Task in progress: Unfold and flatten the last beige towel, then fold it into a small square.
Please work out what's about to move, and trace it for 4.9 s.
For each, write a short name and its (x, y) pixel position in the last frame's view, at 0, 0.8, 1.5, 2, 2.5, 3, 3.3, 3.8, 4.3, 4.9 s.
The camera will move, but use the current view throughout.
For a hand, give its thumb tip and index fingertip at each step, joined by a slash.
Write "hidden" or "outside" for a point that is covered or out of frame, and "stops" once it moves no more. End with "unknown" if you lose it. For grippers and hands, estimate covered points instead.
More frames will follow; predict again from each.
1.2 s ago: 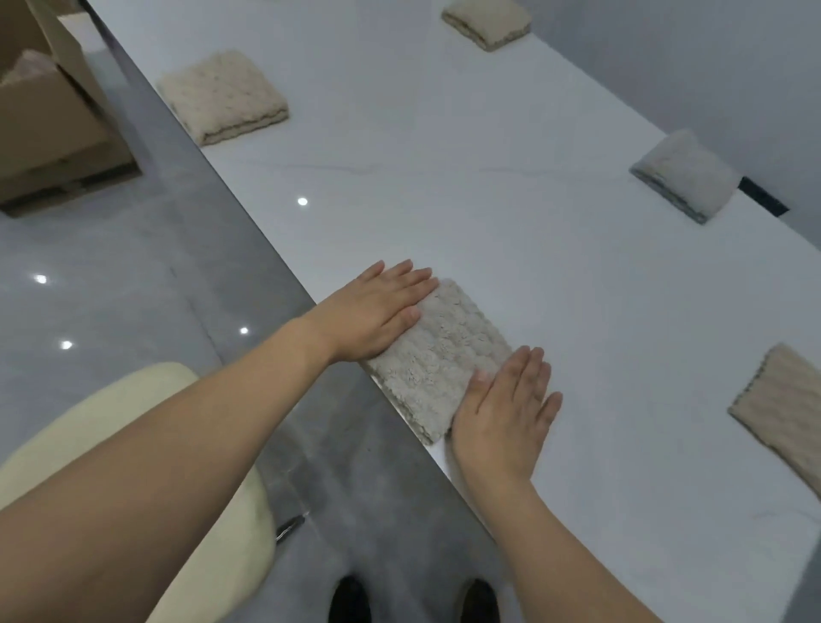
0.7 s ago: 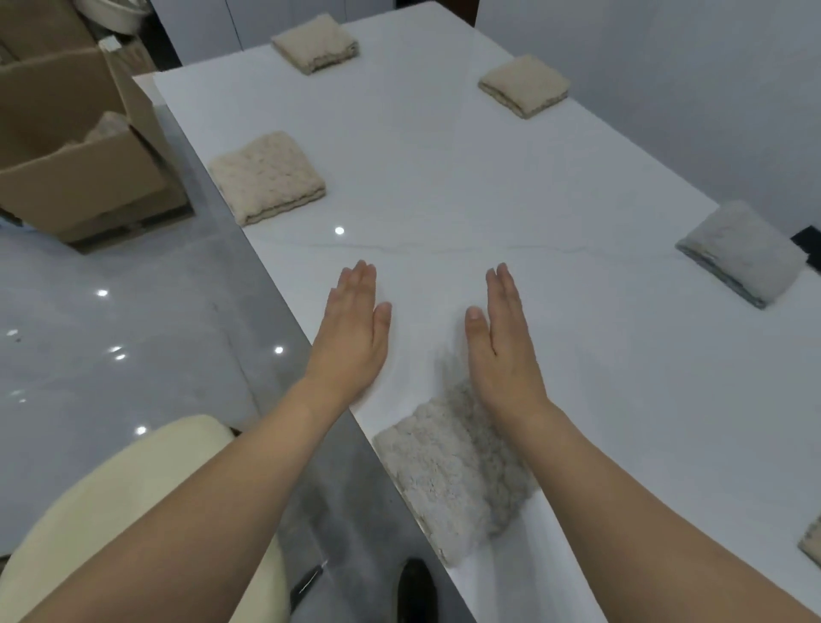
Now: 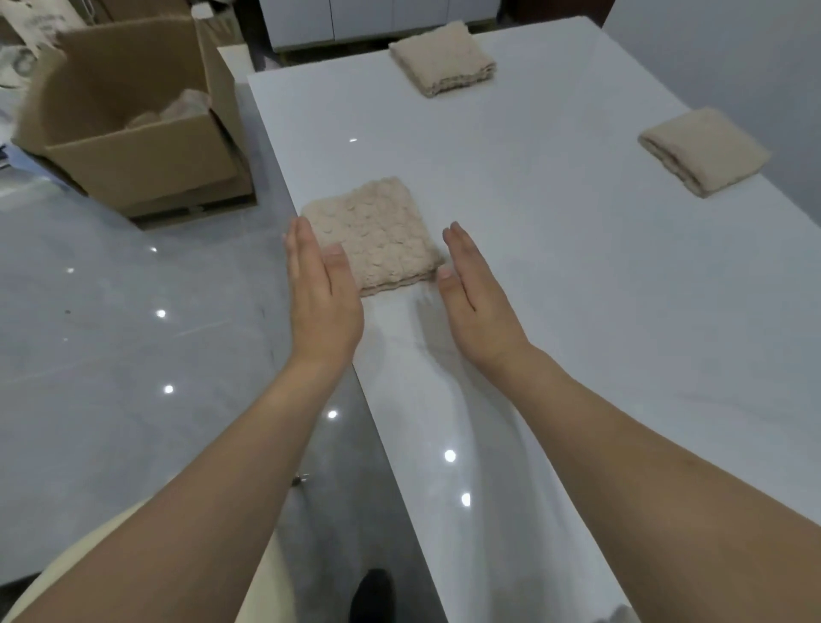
folded beige textured towel: (375, 236) (371, 237) (373, 239) (370, 252) (384, 256) stops
left hand: (330, 245)/(299, 220) (336, 234)/(316, 205) (344, 176)/(357, 149) (378, 201)/(404, 186) (432, 137)/(449, 122) (452, 75)/(465, 56) (441, 35)/(455, 19) (449, 15)/(466, 18) (447, 45)/(464, 35) (447, 4)/(470, 10)
right hand: (446, 268)/(449, 231) (423, 224)/(432, 203) (441, 252)/(480, 245) (400, 249)/(448, 249) (495, 158)/(528, 151) (490, 92)/(516, 84) (487, 68)/(514, 63) (464, 38)/(495, 44) (464, 68)/(495, 75) (491, 94)/(522, 124)

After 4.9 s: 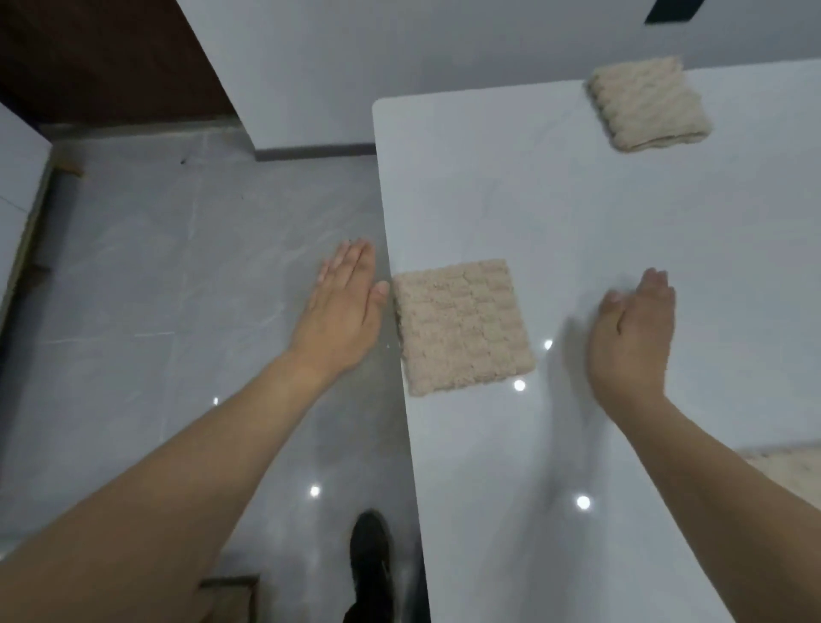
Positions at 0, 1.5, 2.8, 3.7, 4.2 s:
folded beige bumpy towel: (648, 103) (648, 103) (636, 130) (655, 114) (637, 128)
left hand: (379, 283)/(365, 247) (501, 159)/(521, 132) (660, 80)/(678, 74) (648, 73)/(631, 48) (626, 100)/(608, 73)
right hand: (623, 300)/(656, 278) (578, 205)/(624, 198) (674, 108)/(712, 116) (684, 67)/(683, 53) (685, 92)/(684, 79)

